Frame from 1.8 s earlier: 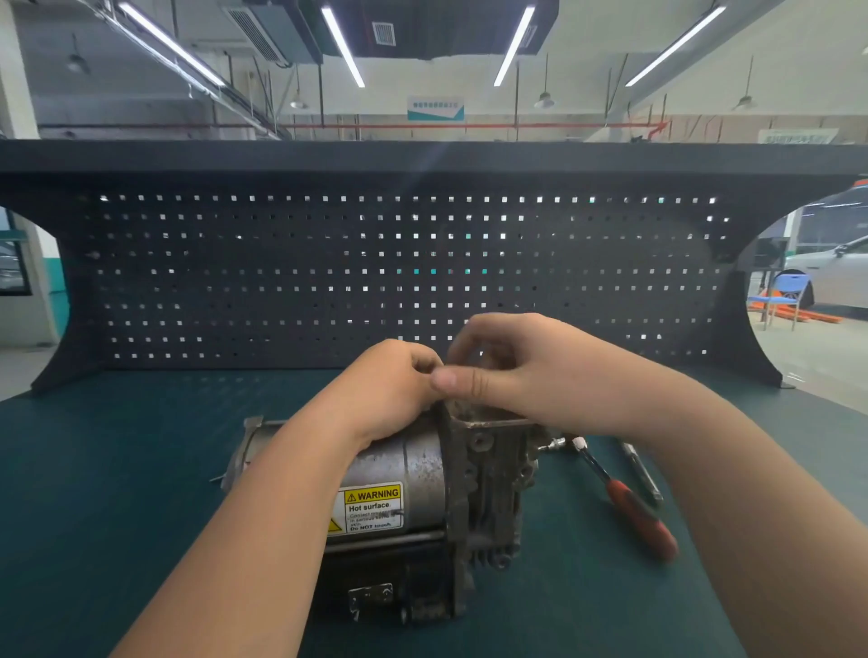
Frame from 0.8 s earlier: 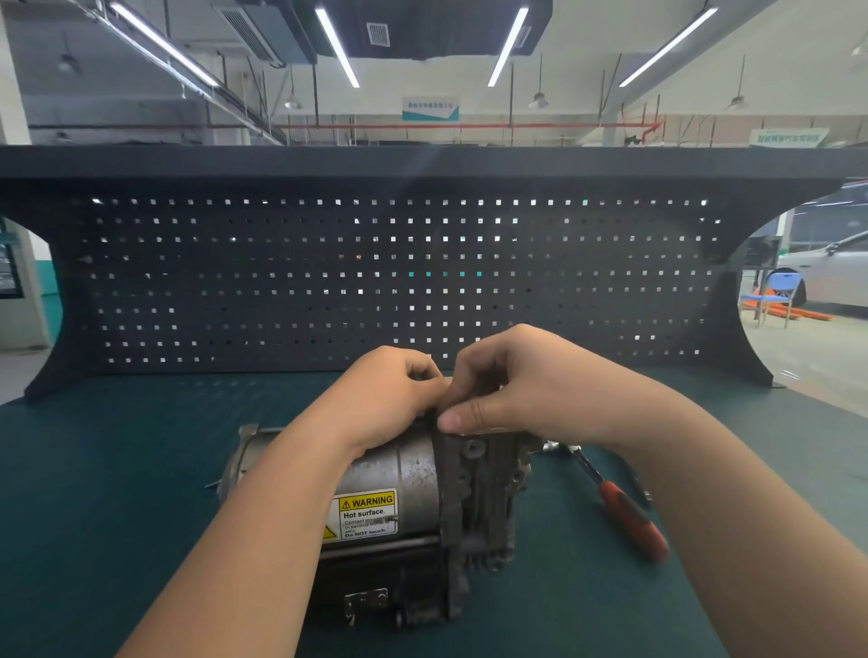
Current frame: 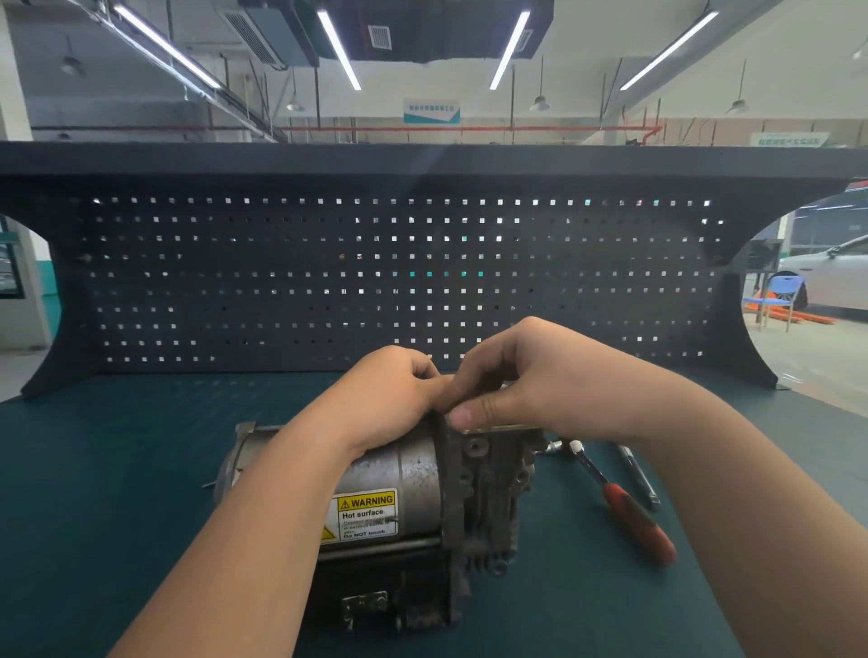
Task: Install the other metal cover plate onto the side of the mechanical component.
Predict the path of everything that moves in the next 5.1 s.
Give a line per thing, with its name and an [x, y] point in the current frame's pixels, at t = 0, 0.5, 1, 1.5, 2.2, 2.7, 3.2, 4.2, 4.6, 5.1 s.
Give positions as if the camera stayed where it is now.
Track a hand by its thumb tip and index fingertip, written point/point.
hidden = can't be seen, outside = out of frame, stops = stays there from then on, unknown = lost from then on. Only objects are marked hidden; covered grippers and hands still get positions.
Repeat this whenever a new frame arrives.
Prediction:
right hand: [442, 421]/[440, 415] [437, 421]/[435, 409] [427, 427]/[441, 405] [426, 424]/[437, 410] [428, 417]/[461, 411] [443, 412]/[441, 416] [419, 422]/[442, 409] [433, 417]/[438, 403] [419, 413]/[457, 401] [449, 417]/[431, 417]

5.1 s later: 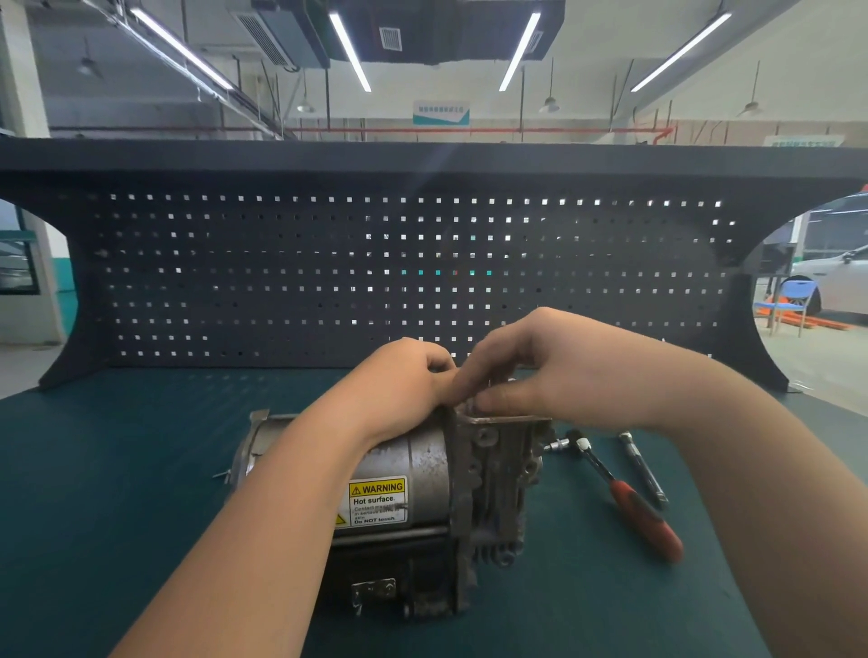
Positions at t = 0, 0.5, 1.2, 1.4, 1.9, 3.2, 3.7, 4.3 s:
metal cover plate: [502, 414] [498, 412] [500, 401] [498, 395] [497, 396] [505, 388] stops
short socket-head bolt: [471, 404] [461, 401] [498, 369] [504, 372] [516, 346] [551, 396] [552, 396] [546, 403]
left hand: [467, 382]/[462, 399] [455, 384]/[454, 403] [501, 336]/[475, 366] [525, 407]/[496, 388] [526, 418]/[490, 376] stops
right hand: [459, 407]/[442, 405] [456, 403]/[439, 395] [498, 354]/[490, 360] [500, 354]/[491, 360] [513, 336]/[504, 329] [536, 379]/[530, 363] [538, 381]/[542, 382] [538, 404]/[522, 395]

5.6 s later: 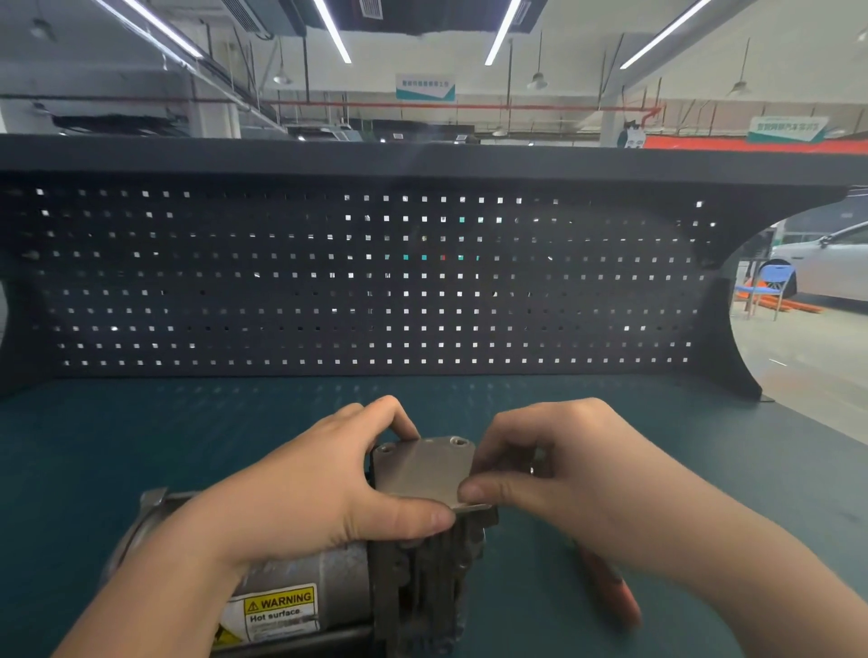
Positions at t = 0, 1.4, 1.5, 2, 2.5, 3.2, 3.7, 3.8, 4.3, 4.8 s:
left hand: [451, 522]/[425, 444] [451, 521]/[425, 447] [451, 521]/[425, 447] [452, 524]/[425, 447] [452, 522]/[426, 449] [452, 520]/[426, 448] [321, 328]/[392, 386] [293, 323]/[374, 387] [284, 320]/[366, 389] [386, 361]/[400, 391]
right hand: [452, 502]/[467, 478] [497, 485]/[455, 471] [496, 481]/[457, 483] [495, 504]/[479, 492] [479, 512]/[471, 485] [475, 502]/[487, 486] [469, 431]/[491, 448] [449, 409]/[478, 427] [311, 436]/[315, 448] [412, 372]/[404, 372]

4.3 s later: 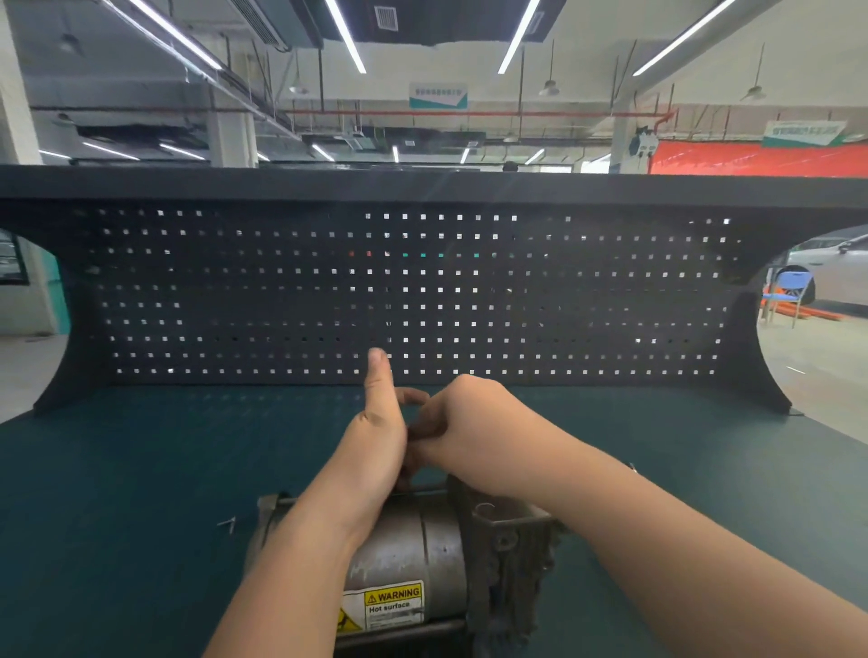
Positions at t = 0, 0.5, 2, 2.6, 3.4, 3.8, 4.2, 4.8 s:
metal cover plate: [502, 506] [502, 506] [520, 485] stops
short socket-head bolt: hidden [490, 405] hidden hidden [531, 452] [528, 451] stops
left hand: [377, 346]/[441, 407] [481, 387]/[474, 409] [529, 487]/[489, 458] stops
right hand: [400, 449]/[403, 461] [486, 392]/[480, 393] [518, 459]/[521, 444] [524, 459]/[529, 449] [521, 440]/[511, 445] [499, 451]/[518, 443] [508, 447]/[526, 450] [513, 454]/[520, 451]

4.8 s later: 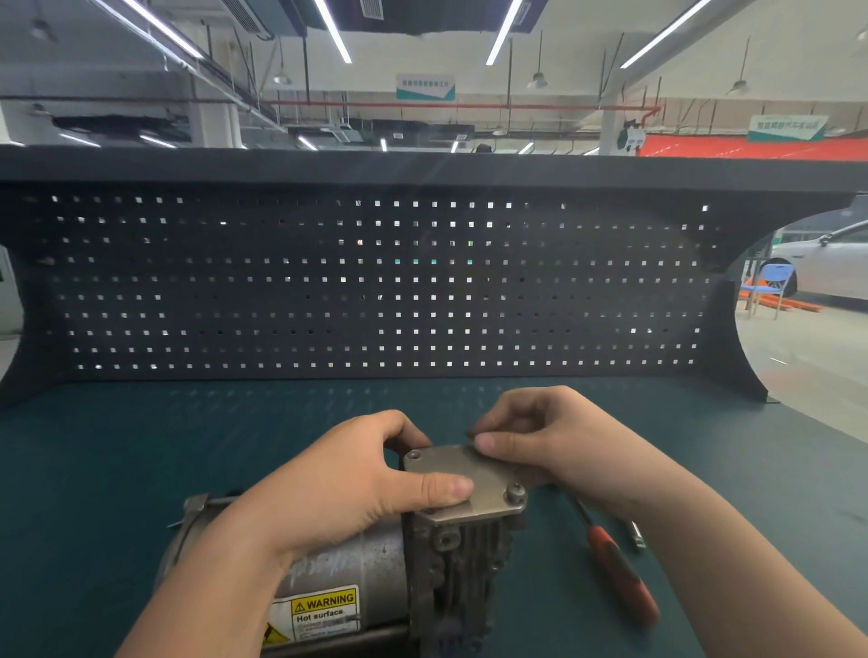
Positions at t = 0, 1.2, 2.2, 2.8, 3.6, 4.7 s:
metal cover plate: [471, 479] [472, 480] [469, 477] [462, 481] [462, 481] [470, 501]
left hand: [476, 480]/[441, 455] [476, 479]/[437, 453] [481, 481]/[437, 454] [318, 338]/[400, 380] [366, 355]/[404, 391] [449, 491]/[425, 467]
right hand: [466, 446]/[474, 443] [446, 448]/[501, 444] [461, 418]/[467, 427] [460, 387]/[462, 398] [392, 416]/[400, 395] [389, 449]/[419, 441]

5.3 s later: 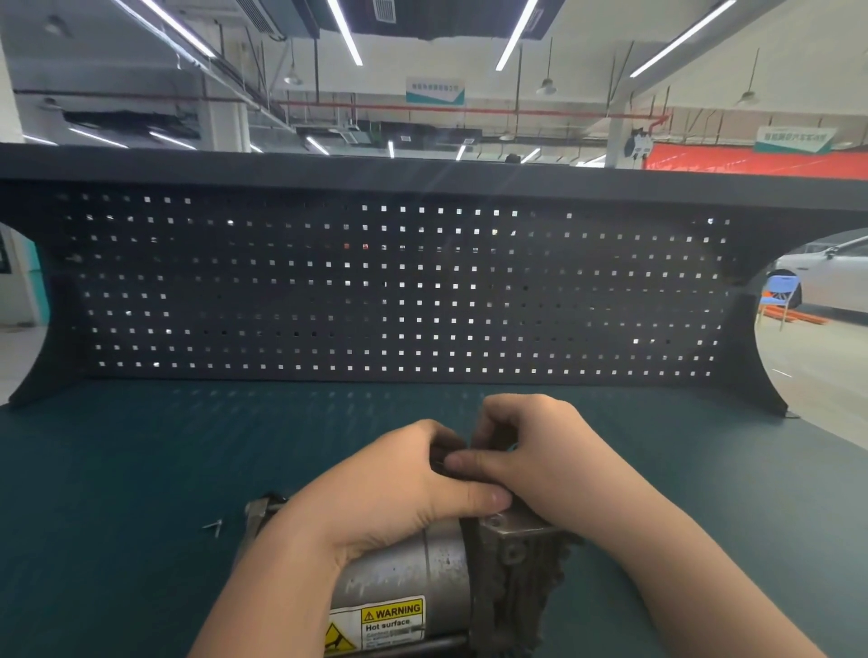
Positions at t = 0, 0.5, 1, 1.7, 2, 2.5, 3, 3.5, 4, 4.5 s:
metal cover plate: [523, 514] [524, 499] [517, 504] [508, 499] [505, 492] [512, 499] [510, 497] [511, 494] [512, 494] [514, 515]
left hand: [514, 506]/[480, 449] [516, 507]/[489, 468] [503, 478]/[486, 469] [501, 478]/[488, 468] [494, 476]/[485, 469] [502, 480]/[490, 473] [498, 476]/[486, 470] stops
right hand: [445, 459]/[483, 458] [468, 435]/[464, 438] [480, 511]/[474, 497] [471, 517]/[485, 527] [464, 532]/[465, 500] [476, 532]/[473, 515] [463, 529]/[504, 515] [463, 536]/[473, 499] [490, 526]/[477, 503] [460, 507]/[502, 493]

